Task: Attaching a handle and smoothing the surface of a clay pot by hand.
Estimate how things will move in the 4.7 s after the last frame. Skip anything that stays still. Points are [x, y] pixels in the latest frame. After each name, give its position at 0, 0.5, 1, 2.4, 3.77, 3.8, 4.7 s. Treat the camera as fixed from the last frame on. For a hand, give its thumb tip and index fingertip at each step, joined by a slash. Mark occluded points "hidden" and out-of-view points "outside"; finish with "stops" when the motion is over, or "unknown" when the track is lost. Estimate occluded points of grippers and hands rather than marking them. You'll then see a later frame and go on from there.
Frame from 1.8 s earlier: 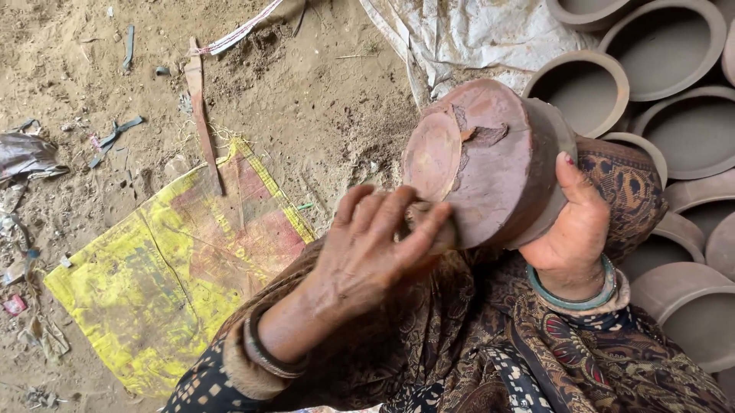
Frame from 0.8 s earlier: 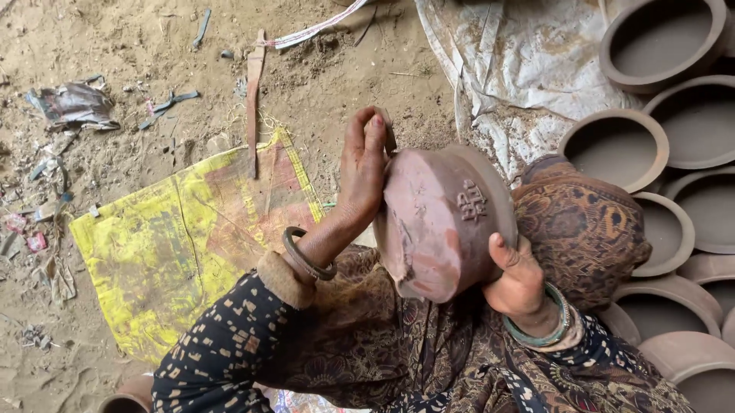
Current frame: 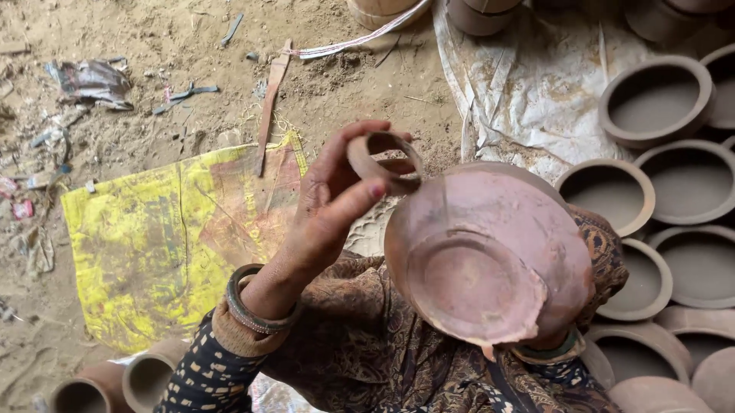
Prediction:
pinkish clay pot: [488, 255] [462, 244] [421, 259] [414, 265] [412, 276] [406, 271] [415, 288]
small ring-shaped scraper: [386, 162] [311, 219] [294, 275] [355, 266] [392, 215] [383, 212] [330, 332]
left hand: [381, 187]/[384, 126] [284, 236]/[312, 196] [274, 303]/[285, 245] [377, 295]/[344, 236] [399, 244]/[393, 182] [389, 236]/[382, 175] [333, 363]/[319, 310]
right hand: [560, 201]/[515, 168] [472, 247]/[444, 230] [491, 263]/[463, 245] [444, 230]/[427, 218] [445, 260]/[449, 233] [445, 261]/[449, 234] [462, 239]/[439, 229]

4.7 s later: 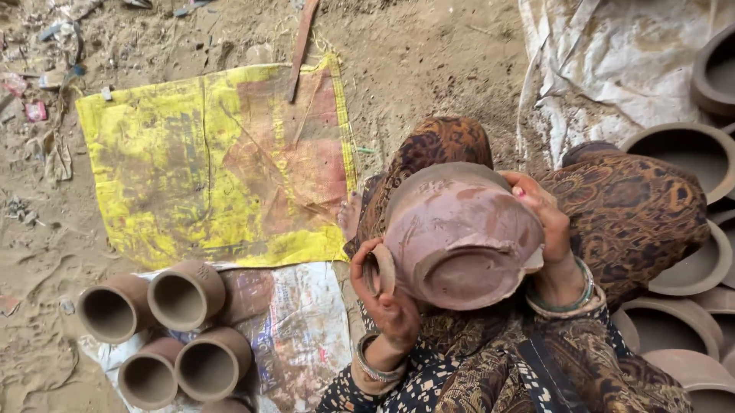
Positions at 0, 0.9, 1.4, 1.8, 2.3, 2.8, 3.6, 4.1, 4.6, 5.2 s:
pinkish clay pot: [463, 236] [464, 237] [473, 236] [455, 223] [444, 207] [461, 185] [470, 187] [463, 195] [452, 184] [455, 189]
small ring-shaped scraper: [378, 271] [432, 248] [461, 224] [422, 201] [383, 183] [392, 194] [433, 163] [496, 152] [389, 174] [428, 136]
left hand: [383, 302]/[363, 246] [450, 279]/[427, 214] [470, 261]/[467, 187] [434, 238]/[421, 166] [398, 202]/[372, 151] [418, 217]/[375, 165] [446, 195]/[432, 129] [492, 180]/[489, 108] [404, 200]/[382, 142] [440, 165]/[425, 107]
right hand: [532, 189]/[500, 175] [522, 186]/[497, 180] [526, 188]/[494, 182] [513, 179]/[486, 177] [510, 191]/[485, 173] [516, 136]/[493, 128] [506, 136]/[491, 123] [501, 129]/[485, 117] [493, 137]/[482, 122] [517, 180]/[502, 161]

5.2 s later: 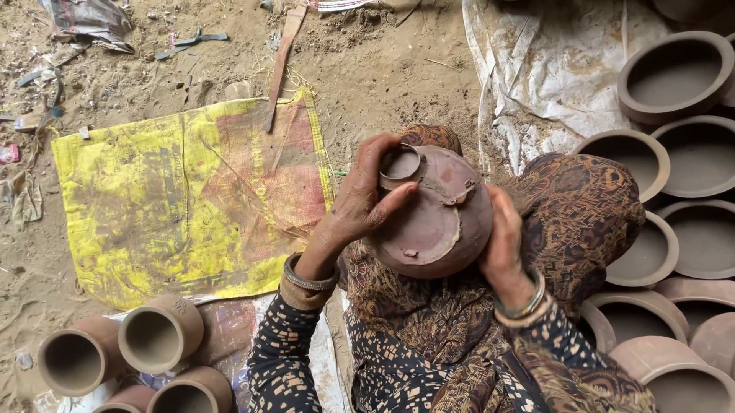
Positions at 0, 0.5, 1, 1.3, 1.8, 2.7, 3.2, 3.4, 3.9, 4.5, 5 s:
pinkish clay pot: [430, 212] [442, 237] [430, 232] [434, 235] [430, 237] [441, 234] [430, 234] stops
small ring-shaped scraper: [401, 164] [383, 251] [407, 245] [419, 247] [407, 258] [428, 222] [408, 238] [420, 239] [431, 221] [408, 231] [429, 237]
left hand: [414, 188]/[396, 139] [407, 267]/[361, 228] [438, 258]/[392, 219] [451, 262]/[404, 220] [436, 268]/[391, 226] [455, 234]/[413, 192] [437, 253]/[399, 205] [447, 252]/[409, 207] [457, 232]/[415, 191] [435, 239]/[400, 195] [455, 246]/[417, 205]
right hand: [483, 200]/[468, 184] [482, 187]/[468, 189] [460, 175]/[452, 177] [459, 179]/[452, 182] [460, 181]/[452, 184] [466, 181]/[452, 181] [461, 183]/[449, 181] stops

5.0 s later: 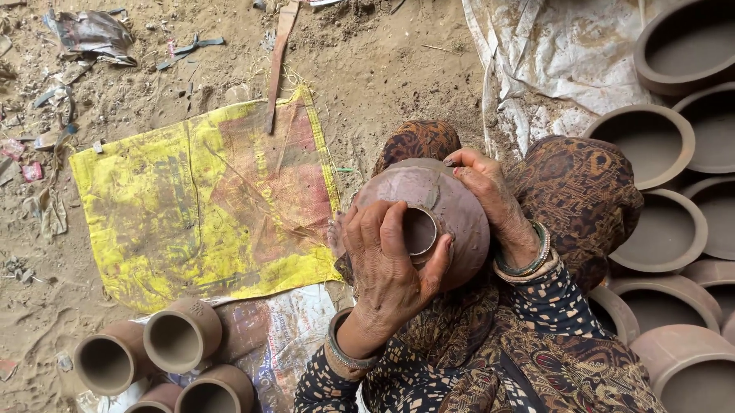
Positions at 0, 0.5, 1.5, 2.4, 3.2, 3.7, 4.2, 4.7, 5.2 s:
small ring-shaped scraper: [417, 231] [429, 197] [428, 222] [415, 235] [438, 215] [405, 236] [375, 218] [370, 221] [410, 214]
left hand: [446, 238]/[401, 199] [458, 209]/[414, 168] [454, 232]/[412, 193] [443, 245]/[400, 203] [462, 226]/[425, 185] [433, 242]/[394, 201] [399, 226]/[372, 189] [393, 221]/[355, 185] [428, 231]/[404, 177]

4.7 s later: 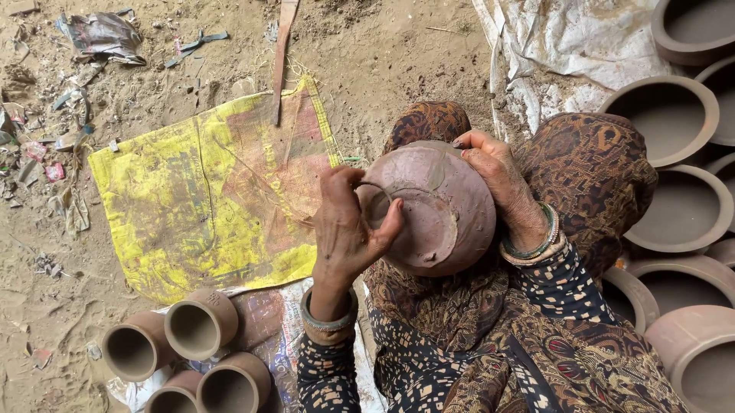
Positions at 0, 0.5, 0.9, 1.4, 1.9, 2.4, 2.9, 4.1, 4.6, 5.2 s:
pinkish clay pot: [430, 208] [436, 207] [435, 209] [438, 209] [430, 204] [420, 196] [422, 196] [431, 189] [429, 190] [430, 195]
small ring-shaped scraper: [373, 205] [412, 196] [384, 204] [386, 261] [388, 188] [455, 200] [453, 222] [452, 240] [356, 224] [452, 181]
left hand: [397, 204]/[357, 169] [431, 213]/[404, 157] [403, 226]/[385, 172] [410, 274]/[369, 244] [414, 181]/[379, 160] [486, 192]/[434, 167] [480, 225]/[441, 191] [469, 259]/[459, 222] [386, 242]/[363, 213] [476, 194]/[456, 148]
right hand: [465, 153]/[452, 149] [466, 152]/[454, 149] [468, 153]/[457, 151] [473, 153]/[461, 150] [464, 149]/[454, 148] [466, 145]/[457, 144] [466, 144]/[456, 144] [475, 137]/[464, 135] stops

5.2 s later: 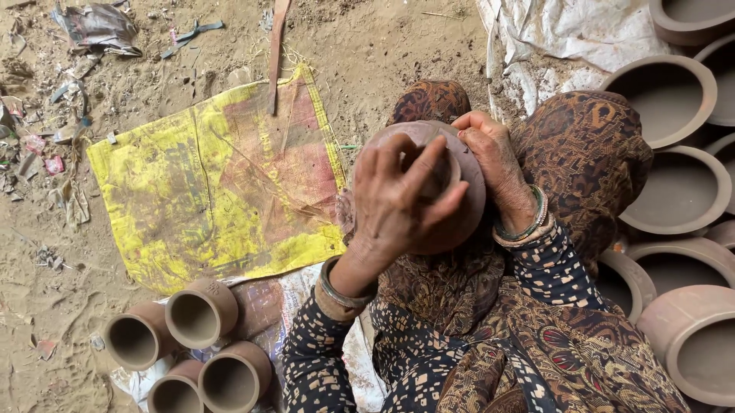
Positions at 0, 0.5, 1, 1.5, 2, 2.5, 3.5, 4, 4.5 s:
small ring-shaped scraper: [436, 173] [370, 146] [436, 170] [336, 154] [452, 148] [344, 136] [355, 178] [371, 230] [424, 214]
left hand: [461, 185]/[439, 139] [389, 154]/[372, 121] [449, 181]/[420, 133] [356, 158]/[336, 130] [468, 165]/[457, 123] [367, 144]/[348, 115] [369, 197]/[359, 155] [396, 239]/[363, 213] [456, 225]/[428, 188]

